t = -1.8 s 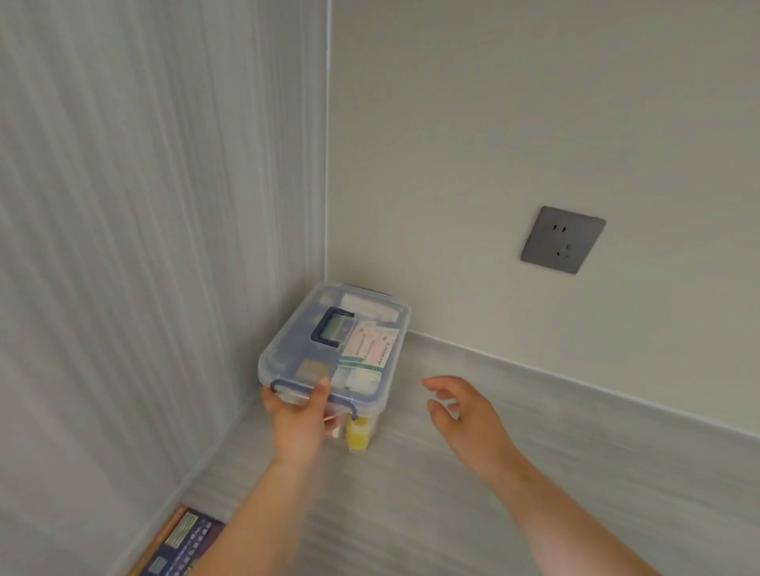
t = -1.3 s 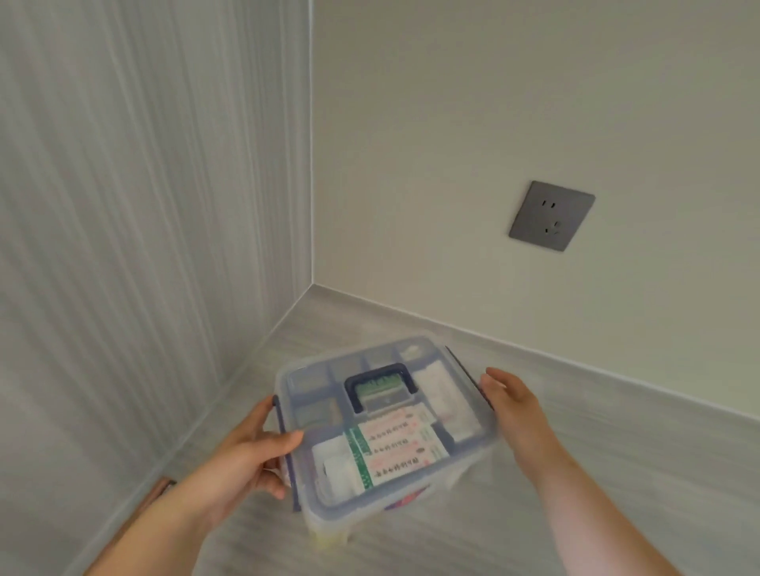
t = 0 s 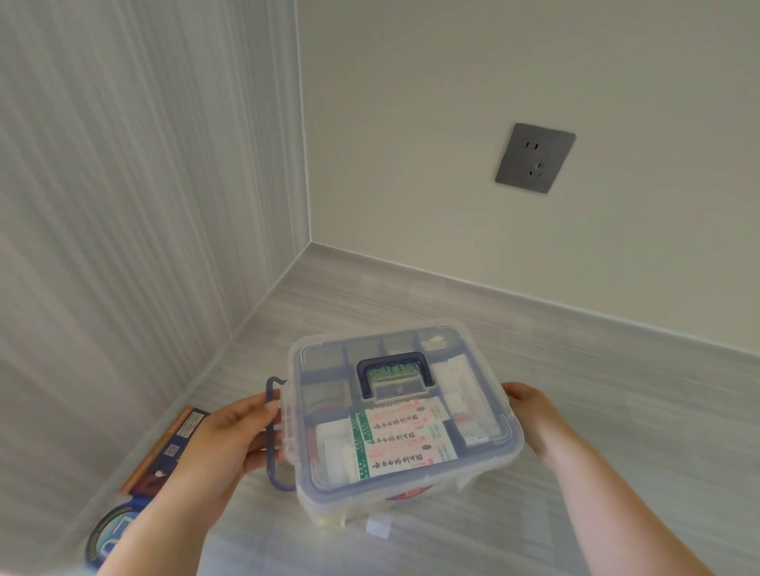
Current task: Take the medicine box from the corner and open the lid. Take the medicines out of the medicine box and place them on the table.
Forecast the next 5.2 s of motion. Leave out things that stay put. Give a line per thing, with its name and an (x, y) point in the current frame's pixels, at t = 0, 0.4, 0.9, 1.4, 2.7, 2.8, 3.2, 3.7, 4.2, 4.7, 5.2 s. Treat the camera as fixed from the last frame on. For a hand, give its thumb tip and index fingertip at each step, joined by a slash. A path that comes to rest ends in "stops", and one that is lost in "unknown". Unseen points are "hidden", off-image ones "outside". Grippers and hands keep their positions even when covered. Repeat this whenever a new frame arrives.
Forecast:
clear lid with blue handle: (400, 404) (398, 403) (401, 401) (470, 318) (579, 352) stops
blue compartment tray with bandages: (401, 412) (401, 412) (401, 412) (401, 412) (401, 412) (401, 412) (383, 455) (392, 328) (417, 292) (425, 328) (430, 322)
left hand: (277, 404)/(297, 404) (266, 415)/(285, 397) (283, 401)/(275, 363) (298, 371)/(299, 332) (352, 382)/(330, 347) (338, 399)/(317, 362) (286, 460)/(290, 444) (291, 297)/(299, 277) (362, 263)/(358, 258) (373, 302)/(367, 296) (367, 287)/(376, 283)
right hand: (493, 399)/(482, 394) (389, 355)/(378, 346) (391, 346)/(378, 339) (490, 274)/(474, 271) (454, 358)/(435, 327) (422, 374)/(400, 351) (402, 359)/(389, 355) (432, 266)/(423, 259) (469, 275)/(457, 263) (477, 311)/(463, 298) (481, 291)/(476, 282)

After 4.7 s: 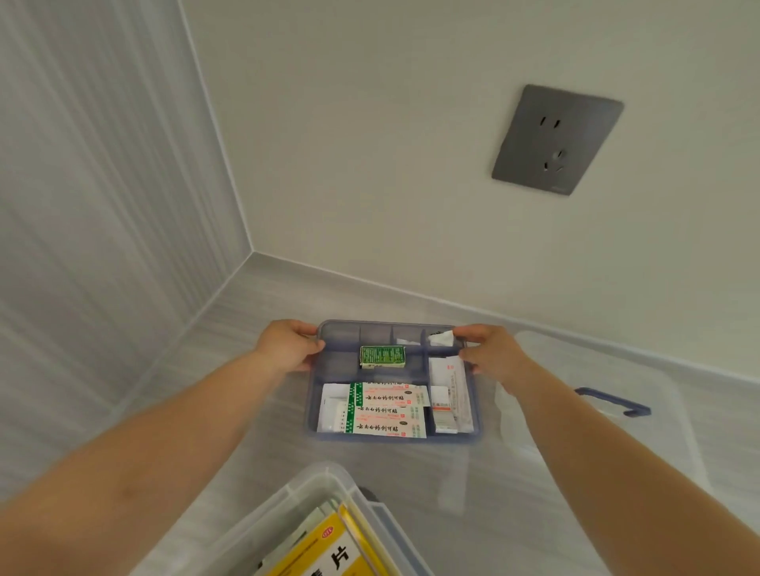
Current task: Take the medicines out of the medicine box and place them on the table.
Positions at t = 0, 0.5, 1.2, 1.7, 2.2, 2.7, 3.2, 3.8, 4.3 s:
yellow medicine carton: (327, 555) (327, 555) (291, 559) (300, 564) (502, 455) (441, 516) outside stops
left hand: (322, 348)/(317, 336) (278, 370)/(295, 361) outside outside outside outside outside outside outside
right hand: (466, 358)/(448, 335) (467, 354)/(462, 334) outside/(257, 550) outside (527, 481)/(499, 462) (442, 509)/(435, 491) outside/(227, 574) outside/(253, 526) outside/(281, 568)

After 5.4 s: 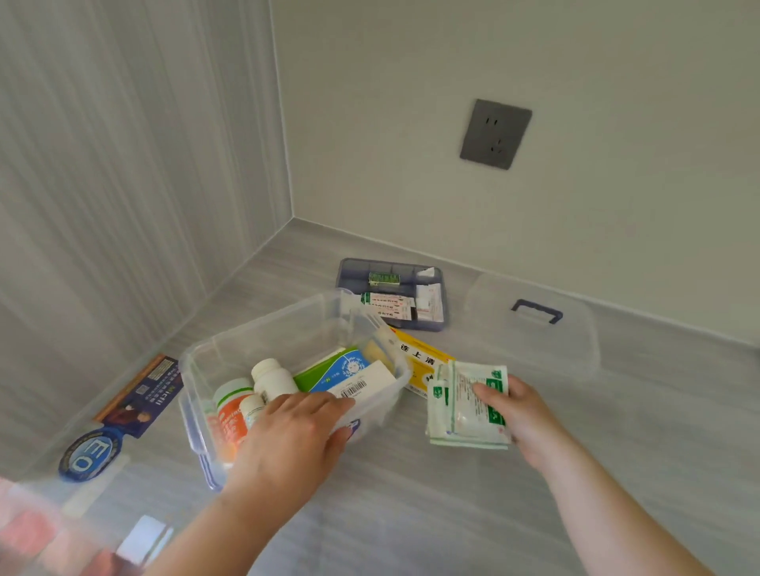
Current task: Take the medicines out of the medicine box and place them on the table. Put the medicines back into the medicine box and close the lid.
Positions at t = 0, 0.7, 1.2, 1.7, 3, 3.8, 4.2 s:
bunch of white and green sachets: (468, 405) (439, 456) stops
blue and green tablet carton: (332, 372) (332, 372) (329, 381) (333, 372) (478, 375) (518, 387) (515, 400)
left hand: (343, 474)/(344, 434) (291, 425)/(288, 450) (275, 420)/(263, 457) (274, 418)/(265, 454) (441, 369)/(461, 373) (462, 375)/(468, 384) (472, 387)/(490, 410)
right hand: (469, 389)/(464, 384) (381, 333)/(367, 326) (340, 368)/(322, 361) (332, 369)/(317, 361) (504, 367)/(501, 369) (546, 391)/(531, 393) (543, 401)/(525, 402)

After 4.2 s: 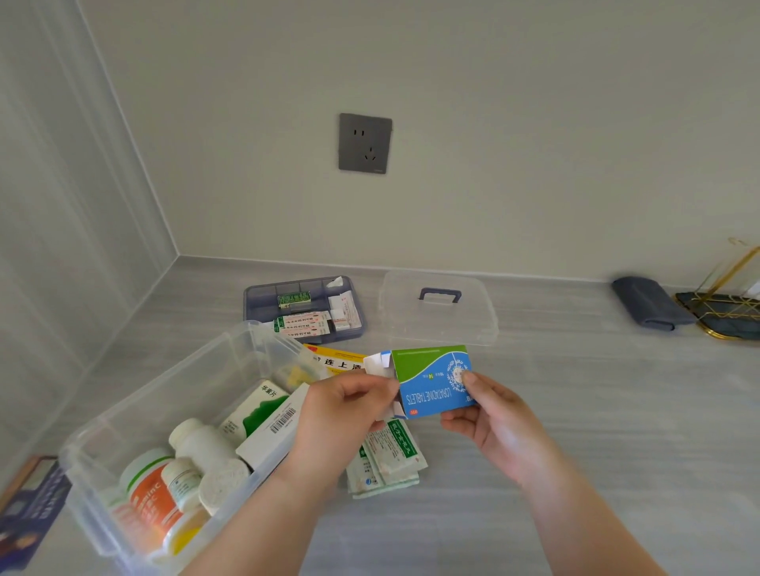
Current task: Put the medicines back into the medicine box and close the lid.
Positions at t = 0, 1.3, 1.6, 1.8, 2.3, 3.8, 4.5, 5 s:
blue and green tablet carton: (430, 381) (456, 369) (506, 392) (570, 397) (629, 413) (410, 478) (377, 392) (237, 357)
silver blister pack: hidden (394, 376) (412, 371) (457, 408) (518, 479) (529, 473) stops
left hand: (391, 381)/(407, 398) (373, 372)/(379, 381) (380, 369)/(391, 378) (427, 395)/(438, 404) (507, 433)/(500, 436) (403, 417)/(407, 403) (341, 353)/(342, 353) (237, 425)/(241, 424)
right hand: (454, 374)/(440, 380) (480, 361)/(470, 363) (530, 389)/(521, 392) (595, 400)/(589, 404) (656, 418)/(648, 421) (416, 407)/(403, 408) (375, 391)/(381, 367) (230, 343)/(211, 330)

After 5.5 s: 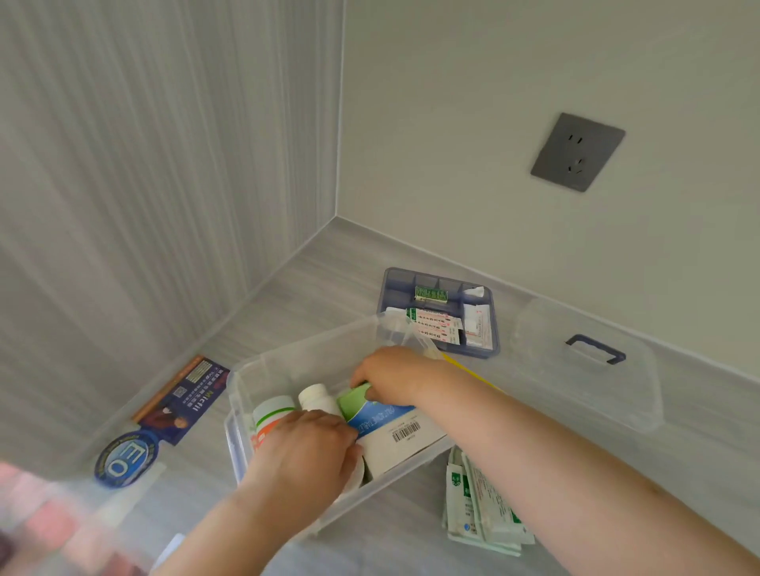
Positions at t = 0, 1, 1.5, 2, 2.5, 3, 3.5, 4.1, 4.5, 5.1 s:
yellow medicine carton: (469, 375) (469, 375) (469, 375) (469, 375) (469, 375) (469, 375) (469, 375) (459, 386) (483, 375) (380, 341)
bunch of white and green sachets: (487, 505) (489, 502) (493, 514) (519, 495) (393, 363) (376, 397) stops
left hand: (366, 444)/(346, 446) (457, 532)/(460, 491) (470, 519)/(464, 472) (462, 531)/(487, 484) (330, 480)/(341, 493) (331, 474)/(345, 481) (331, 473)/(343, 473) (424, 470)/(413, 465) (418, 467)/(410, 462) (346, 434)/(344, 451)
right hand: (368, 386)/(349, 380) (507, 499)/(530, 472) (480, 529)/(491, 502) (510, 515)/(508, 479) (411, 349)/(390, 341) (379, 384)/(372, 379) (388, 351)/(358, 331) (455, 423)/(475, 365) (488, 415)/(500, 355) (407, 386)/(388, 303)

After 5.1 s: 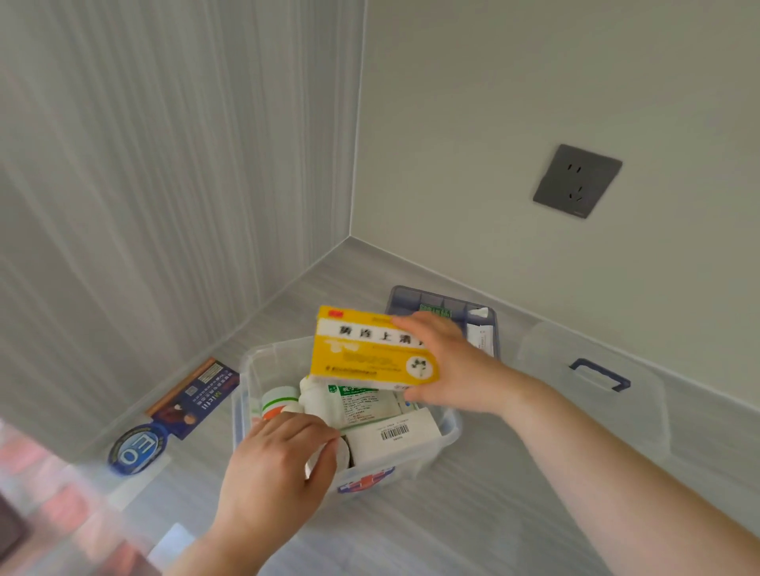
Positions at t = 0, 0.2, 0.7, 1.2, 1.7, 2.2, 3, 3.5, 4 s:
blue compartment tray with bandages: (444, 323) (444, 323) (444, 323) (444, 323) (444, 323) (441, 328) (444, 311) (413, 282) (350, 395)
yellow medicine carton: (375, 349) (347, 379) (352, 384) (357, 387) (360, 386) (360, 386) (360, 386) (360, 386) hidden
left hand: (334, 431)/(333, 450) (330, 438)/(331, 450) (326, 434)/(328, 446) (328, 429)/(330, 447) (371, 343)/(372, 347) (402, 311)/(396, 306) (392, 284)/(399, 293) (318, 259)/(323, 258) (252, 384)/(255, 376)
right hand: (398, 393)/(385, 314) (380, 407)/(351, 338) (397, 383)/(370, 355) (395, 401)/(341, 380) (466, 339)/(451, 319) (477, 331)/(468, 315) (498, 315)/(489, 312) (490, 271)/(477, 250) (428, 358)/(411, 346)

